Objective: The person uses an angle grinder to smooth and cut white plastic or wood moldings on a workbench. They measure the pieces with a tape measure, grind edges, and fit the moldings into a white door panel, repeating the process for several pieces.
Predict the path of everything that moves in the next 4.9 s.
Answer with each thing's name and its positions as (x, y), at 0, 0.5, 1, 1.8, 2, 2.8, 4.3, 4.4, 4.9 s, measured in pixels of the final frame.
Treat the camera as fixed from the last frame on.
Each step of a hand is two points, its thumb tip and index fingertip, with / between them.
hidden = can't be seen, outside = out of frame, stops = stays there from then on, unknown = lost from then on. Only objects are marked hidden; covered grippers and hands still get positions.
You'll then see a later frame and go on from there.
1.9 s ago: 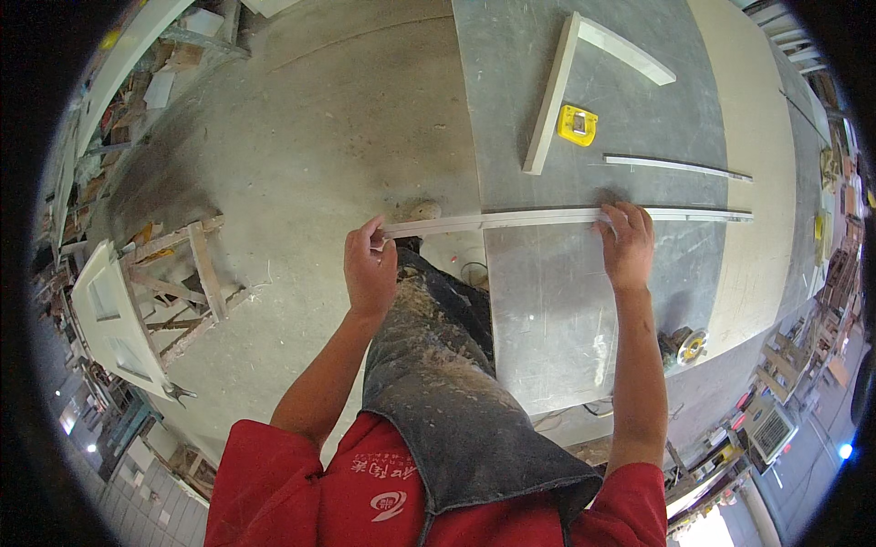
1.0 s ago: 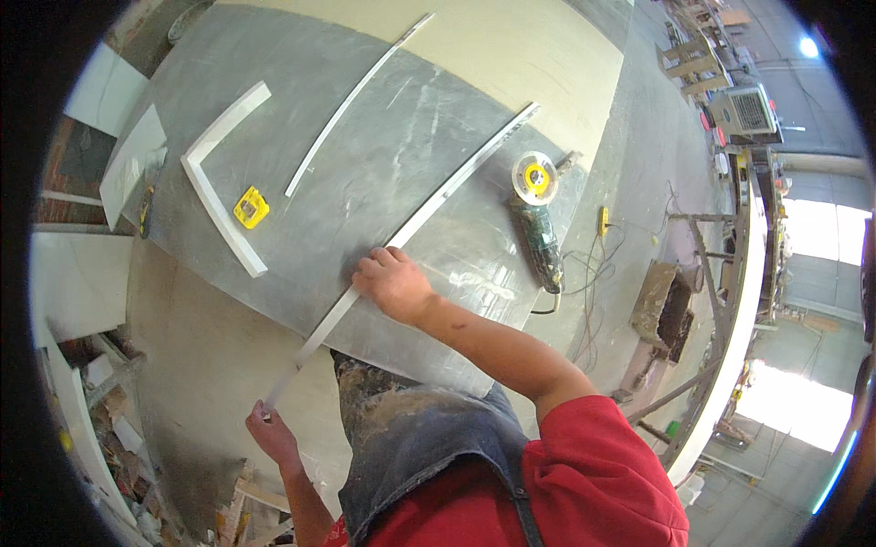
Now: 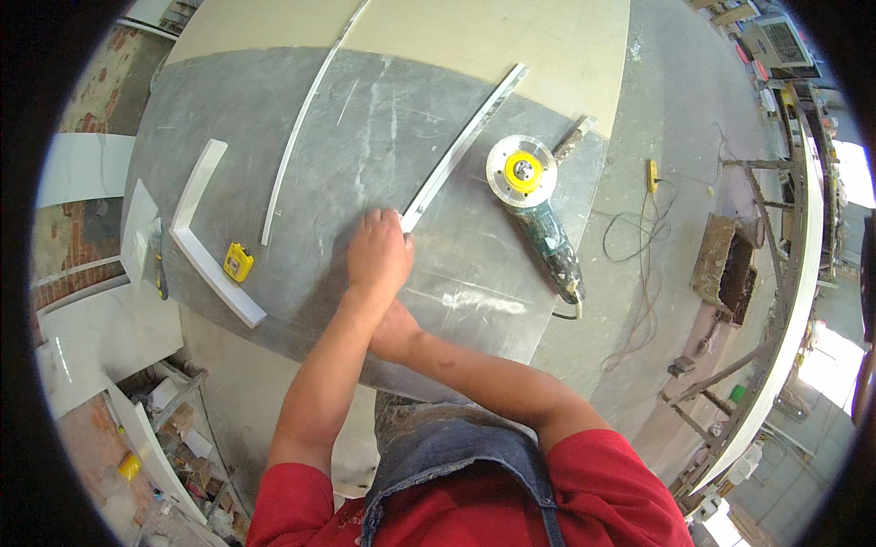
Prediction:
long white molding strips: (401, 231) (390, 236) (353, 328) (338, 384) (346, 393) (357, 403) stops
teal angle grinder: (541, 222) (541, 222) (531, 220) (526, 219) (542, 328) (412, 405) (403, 407) stops
left hand: (409, 238)/(394, 222) (399, 240)/(387, 230) (358, 332)/(344, 322) (340, 394)/(329, 388) (348, 402)/(337, 397) (359, 415)/(345, 408) stops
right hand: (353, 329)/(340, 310) (448, 333)/(437, 314) (541, 295)/(562, 266) (543, 245)/(517, 221) (572, 334)/(538, 305) (384, 390)/(415, 353) (375, 392)/(408, 357) (374, 390)/(407, 357) (368, 389)/(401, 357)

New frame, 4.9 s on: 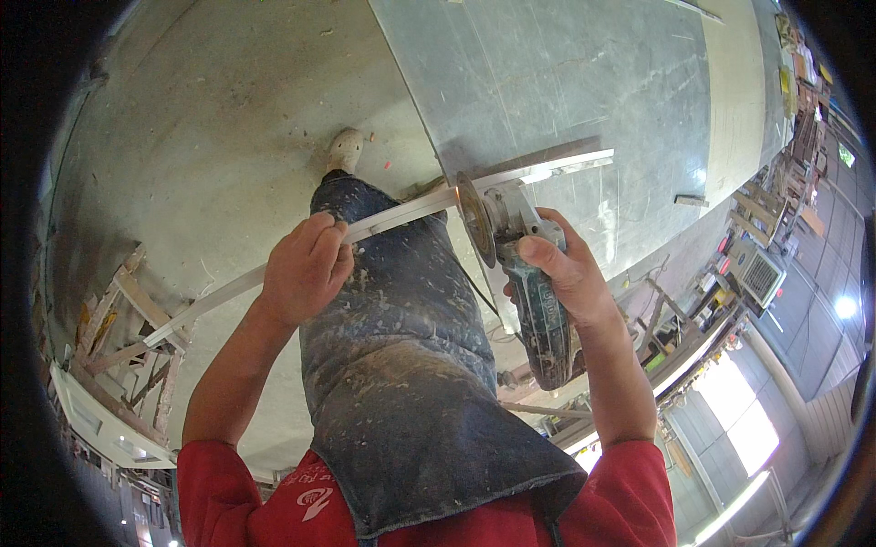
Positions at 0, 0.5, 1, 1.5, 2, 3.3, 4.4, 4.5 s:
long white molding strips: (363, 228) (363, 231) (313, 254) (330, 248) (502, 206) (548, 272) stops
teal angle grinder: (528, 279) (525, 270) (528, 283) (552, 343) (492, 406) (406, 377) (418, 384) (417, 384)
left hand: (342, 250)/(341, 226) (343, 252)/(343, 229) (346, 257)/(344, 234) (343, 261)/(341, 238) (503, 292)/(516, 287) (515, 272)/(522, 292) (515, 287)/(522, 301) (514, 288)/(522, 302)
right hand: (525, 235)/(516, 219) (522, 223)/(513, 209) (521, 245)/(518, 222) (593, 316)/(553, 282) (534, 404)/(511, 376) (435, 377)/(419, 350) (447, 385)/(426, 357) (446, 385)/(425, 357)

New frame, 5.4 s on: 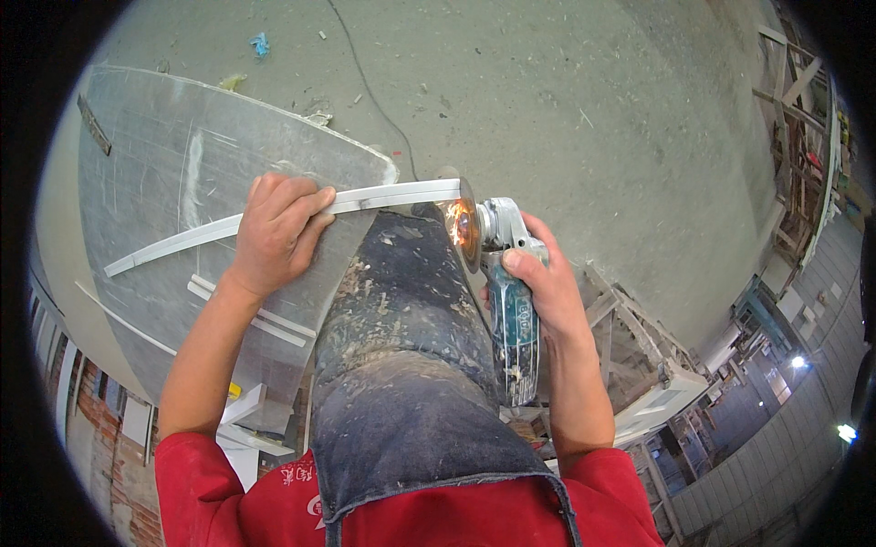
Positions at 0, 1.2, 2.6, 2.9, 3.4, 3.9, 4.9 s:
long white molding strips: hidden (288, 208) (295, 207) (343, 183) stops
teal angle grinder: (511, 293) (537, 205) (531, 219) (482, 236) (461, 216) (494, 220) (484, 207)
right hand: (508, 255)/(507, 216) (521, 207)/(497, 159) (514, 230)/(497, 174) (516, 207)/(522, 194) (498, 191)/(504, 175) (512, 184)/(518, 160) (509, 176)/(503, 148)

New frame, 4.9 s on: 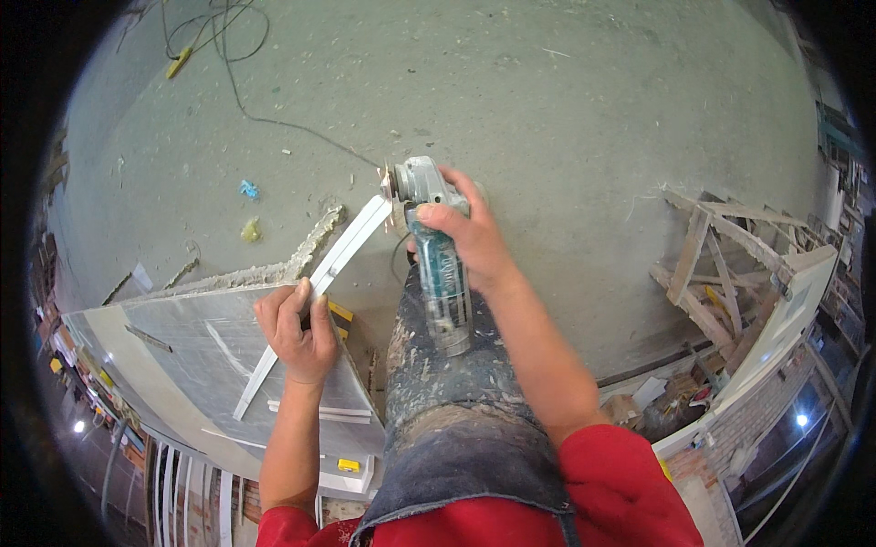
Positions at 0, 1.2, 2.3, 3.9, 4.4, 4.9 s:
long white molding strips: (301, 306) (295, 312) (149, 336) (289, 309) (313, 297) (315, 291)
teal angle grinder: (435, 249) (463, 269) (541, 270) (602, 245) (593, 275) (559, 297)
right hand: (424, 212)/(429, 174) (440, 226)/(447, 188) (548, 209)/(541, 198) (594, 169)/(584, 176) (597, 206)/(585, 200) (556, 237)/(563, 209)

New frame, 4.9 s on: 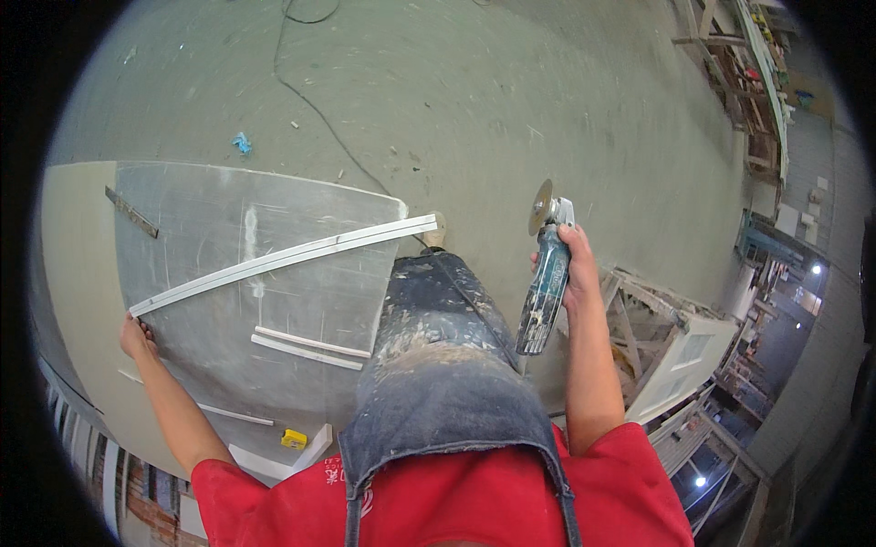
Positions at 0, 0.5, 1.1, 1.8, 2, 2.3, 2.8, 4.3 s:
long white molding strips: (278, 260) (271, 254) (296, 254) (315, 246) (312, 248) (312, 248) (313, 250) (350, 232)
teal angle grinder: (549, 271) (547, 280) (515, 278) (504, 238) (505, 216) (501, 211) (500, 233) (437, 247)
left hand: (134, 318)/(131, 306) (128, 308)/(129, 300) (336, 265)/(328, 235) (373, 241)/(377, 222) (373, 242)/(378, 222) (376, 243)/(379, 223) (372, 250)/(379, 227) (395, 219)/(398, 199)
right hand: (562, 227)/(557, 220) (563, 239)/(558, 228) (518, 239)/(509, 223) (491, 235)/(467, 202) (490, 222)/(463, 193) (490, 223)/(459, 188) (489, 232)/(465, 202) (456, 221)/(462, 206)

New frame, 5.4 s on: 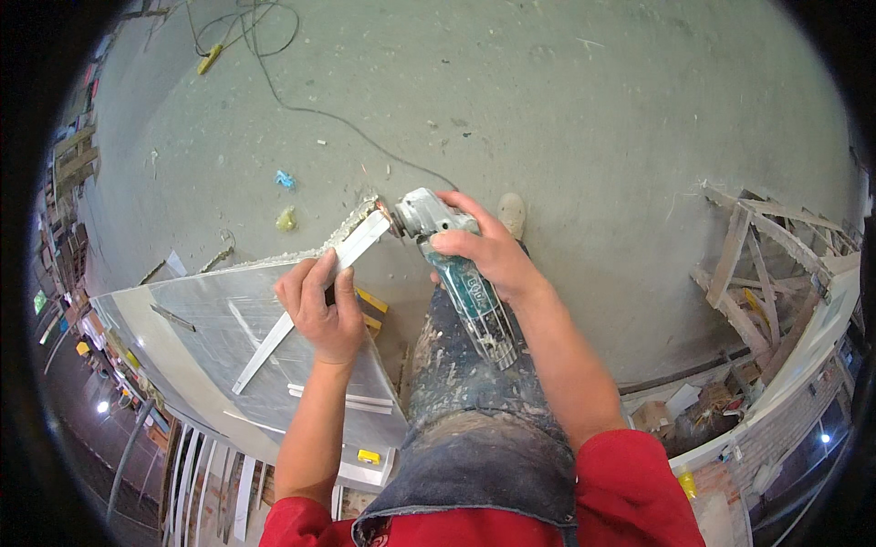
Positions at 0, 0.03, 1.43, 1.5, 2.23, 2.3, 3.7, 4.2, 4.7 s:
long white molding strips: (301, 304) (302, 304) (297, 310) (296, 310) (302, 309) (301, 309) (299, 306) (299, 311) (241, 358)
teal angle grinder: (456, 271) (456, 271) (484, 201) (483, 190) (471, 289) (477, 277) (458, 173) (463, 296) (562, 259)
left hand: (347, 270)/(332, 252) (347, 270)/(332, 253) (348, 276)/(334, 257) (347, 277)/(334, 258) (350, 285)/(338, 265) (349, 285)/(336, 265) (348, 284)/(335, 264) (352, 288)/(338, 266) (304, 296)/(279, 279)
right hand: (436, 238)/(429, 203) (434, 236)/(426, 203) (468, 206)/(422, 175) (467, 199)/(419, 175) (460, 274)/(446, 234) (465, 265)/(451, 226) (447, 188)/(399, 184) (448, 280)/(438, 239) (564, 214)/(536, 222)

